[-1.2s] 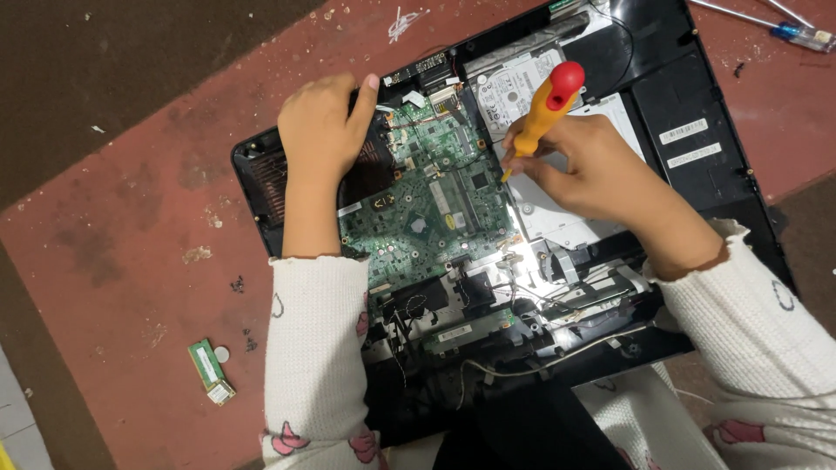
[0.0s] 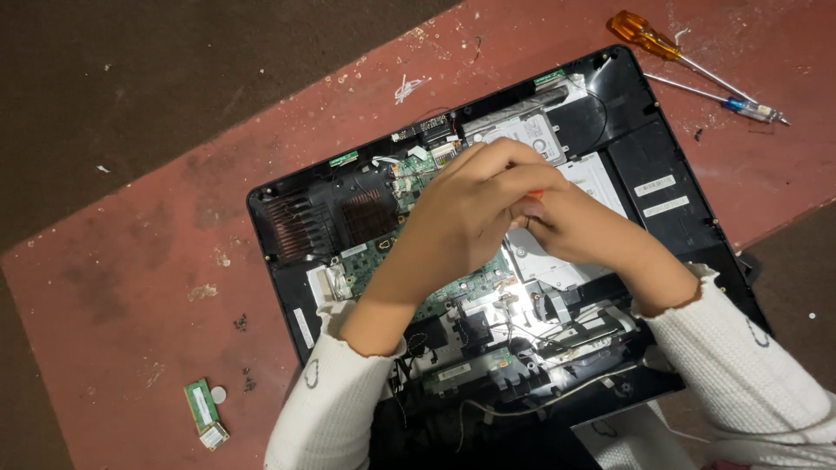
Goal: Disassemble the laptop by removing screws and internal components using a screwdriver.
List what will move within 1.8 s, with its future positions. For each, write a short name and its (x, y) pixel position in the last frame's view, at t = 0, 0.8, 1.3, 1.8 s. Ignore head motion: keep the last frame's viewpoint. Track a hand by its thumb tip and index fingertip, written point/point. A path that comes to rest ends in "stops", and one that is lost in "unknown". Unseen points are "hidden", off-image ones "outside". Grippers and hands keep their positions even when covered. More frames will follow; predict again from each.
yellow screwdriver with red cap: (530, 200) (516, 202) (512, 182) (526, 180)
left hand: (520, 197)/(561, 191) (545, 220)/(543, 163) (529, 211)/(532, 165) (530, 208)/(542, 161)
right hand: (517, 214)/(500, 213) (501, 227)/(506, 198) (517, 217)/(498, 212) (507, 212)/(499, 215)

